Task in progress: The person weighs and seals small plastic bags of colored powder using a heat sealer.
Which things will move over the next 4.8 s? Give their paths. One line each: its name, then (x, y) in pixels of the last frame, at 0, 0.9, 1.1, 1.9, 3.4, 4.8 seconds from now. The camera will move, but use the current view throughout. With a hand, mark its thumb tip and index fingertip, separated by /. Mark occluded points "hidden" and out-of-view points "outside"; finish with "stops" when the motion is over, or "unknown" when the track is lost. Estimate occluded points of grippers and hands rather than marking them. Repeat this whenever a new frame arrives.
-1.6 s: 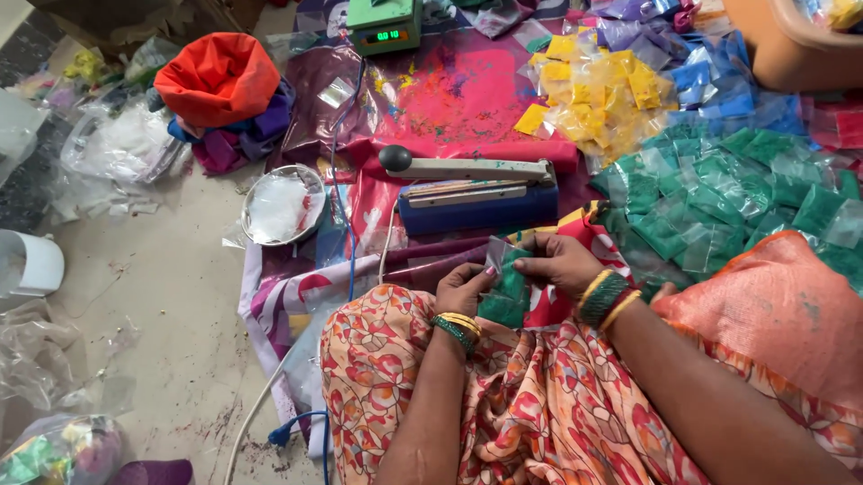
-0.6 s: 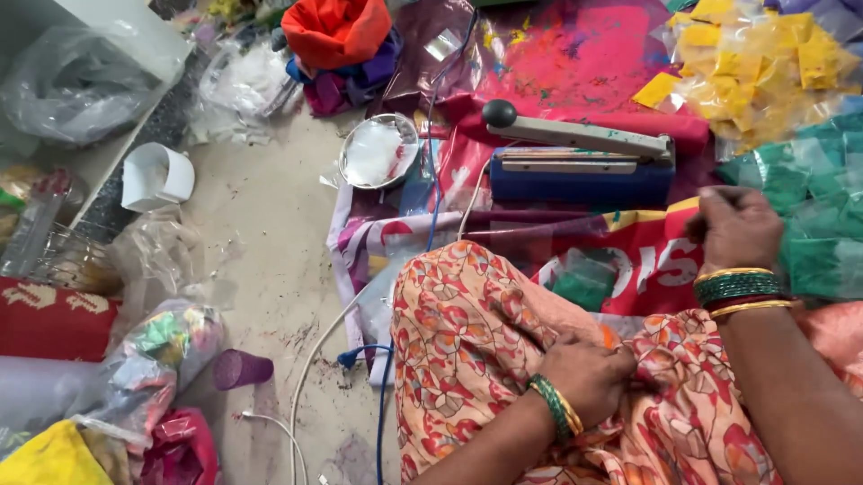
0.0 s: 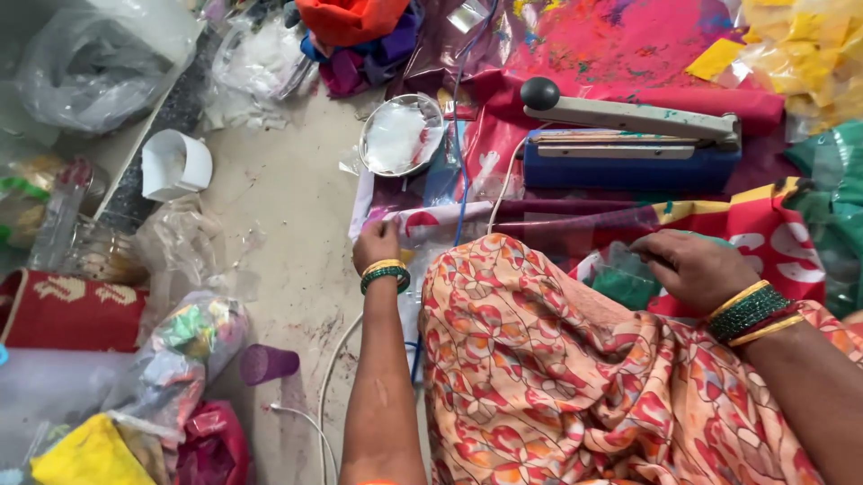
small clear plastic pouch: hidden hidden hidden (593, 220) (595, 240) (605, 286)
left hand: (391, 220)/(392, 226) (410, 177)/(407, 177) (415, 169)/(410, 173) (573, 221)/(576, 226) (593, 231)/(594, 236) (625, 323)/(642, 236)
right hand: (649, 267)/(634, 248) (635, 250)/(630, 234) (635, 250)/(629, 234) (619, 236)/(605, 207) (614, 253)/(628, 243) (632, 313)/(611, 305)

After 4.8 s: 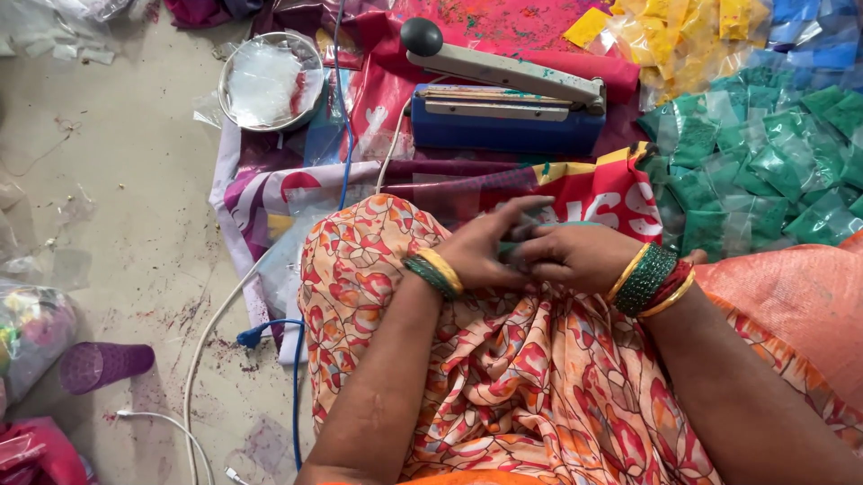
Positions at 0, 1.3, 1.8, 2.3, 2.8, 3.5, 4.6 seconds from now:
small clear plastic pouch: (514, 248) (515, 201) (522, 205) (521, 213) (500, 201) (522, 214) (519, 226)
left hand: (532, 282)/(549, 196) (496, 195)/(490, 187) (514, 212)/(515, 201) (515, 208)/(515, 203) (483, 183)/(480, 184) (512, 211)/(517, 195) (510, 227)/(517, 215)
right hand: (537, 274)/(518, 268) (538, 204)/(540, 197) (531, 210)/(525, 178) (527, 203)/(525, 198) (585, 164)/(591, 159) (531, 217)/(531, 206) (532, 236)/(534, 226)

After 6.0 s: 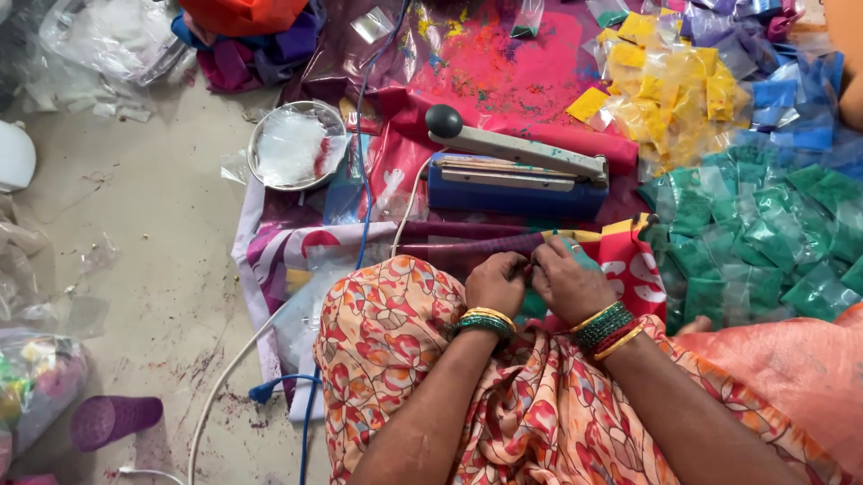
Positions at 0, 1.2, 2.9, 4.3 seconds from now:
small clear plastic pouch: (527, 272) (526, 275) (505, 227) hidden
small bag of green powder: (527, 20) (527, 20) (539, 94) (518, 276)
left hand: (522, 269)/(524, 257) (529, 271)/(511, 240) unknown
right hand: (533, 272)/(538, 262) (541, 282)/(545, 270) (559, 99)/(564, 90) (534, 289)/(536, 283)

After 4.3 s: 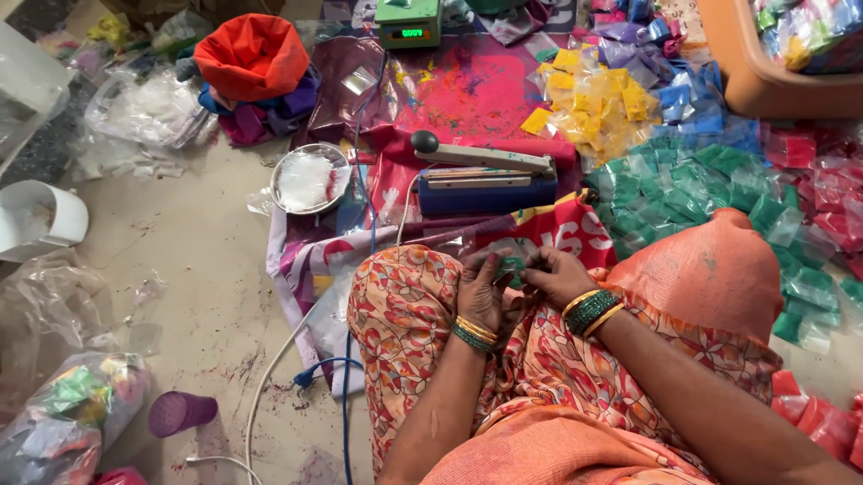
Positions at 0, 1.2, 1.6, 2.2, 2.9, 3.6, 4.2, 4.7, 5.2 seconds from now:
heat sealer with grey lever: (485, 176) (485, 176) (485, 176) (485, 176) (485, 176) (485, 176) (485, 176) (485, 176) (486, 197)
small bag of green powder: (508, 264) (516, 273) (512, 271) (512, 273) (515, 271) (515, 255) (510, 246) (486, 236) (479, 217)
left hand: (494, 259)/(491, 255) (513, 286)/(511, 273) (504, 278)/(501, 271) (504, 274)/(503, 267) (503, 268)/(501, 267) (502, 245)/(502, 240) (491, 239)/(495, 240) (462, 192)/(446, 181) (455, 140)/(424, 127)
right hand: (523, 272)/(524, 267) (530, 269)/(527, 267) (531, 282)/(527, 279) (531, 282)/(526, 277) (526, 269)/(525, 265) (528, 253)/(524, 248) (519, 255)/(516, 243) (495, 245)/(490, 244) (486, 221)/(483, 221)

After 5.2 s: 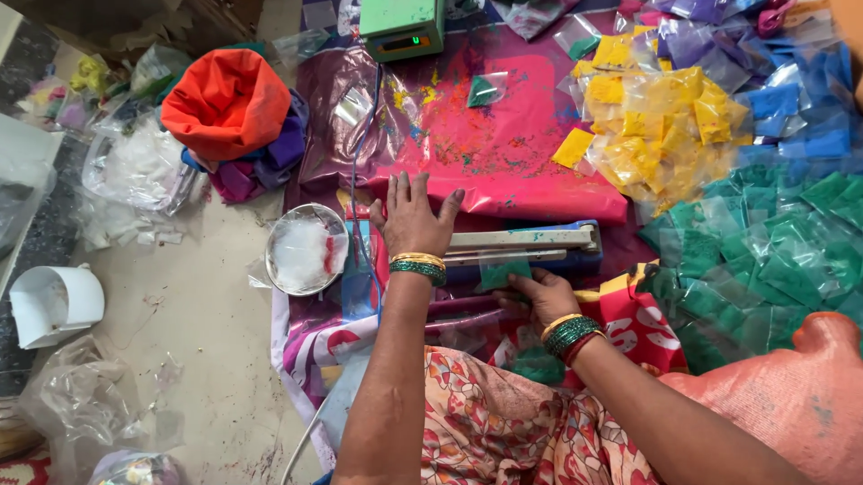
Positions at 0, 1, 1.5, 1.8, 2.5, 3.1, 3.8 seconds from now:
small bag of green powder: (503, 272) (510, 272) (510, 272) (514, 265) (503, 272) (504, 360) (524, 383)
left hand: (461, 192)/(419, 173) (461, 211)/(424, 193) (458, 210)/(421, 191) (382, 246)/(341, 225) (449, 386)/(428, 370) (482, 399)/(466, 379) (513, 423)/(507, 418)
right hand: (513, 277)/(510, 273) (514, 295)/(516, 283) (514, 296)/(516, 282) (519, 272)/(525, 270) (520, 272)/(515, 270) (518, 369)/(520, 354) (530, 398)/(523, 394)

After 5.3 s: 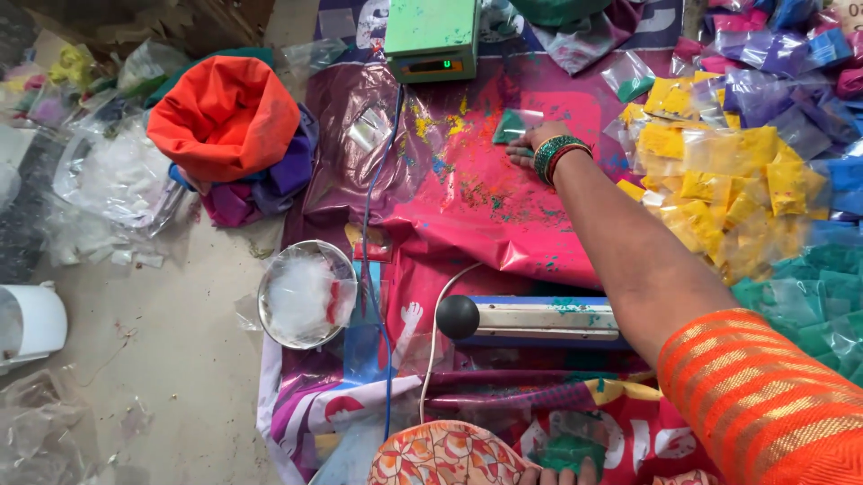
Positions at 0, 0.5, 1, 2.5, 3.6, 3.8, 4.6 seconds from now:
small bag of green powder: (515, 127) (521, 141) (551, 248) outside outside outside (584, 433)
right hand: (527, 133)/(518, 136) (521, 152)/(520, 148) (550, 240)/(551, 220) outside outside outside (602, 465)/(589, 450)

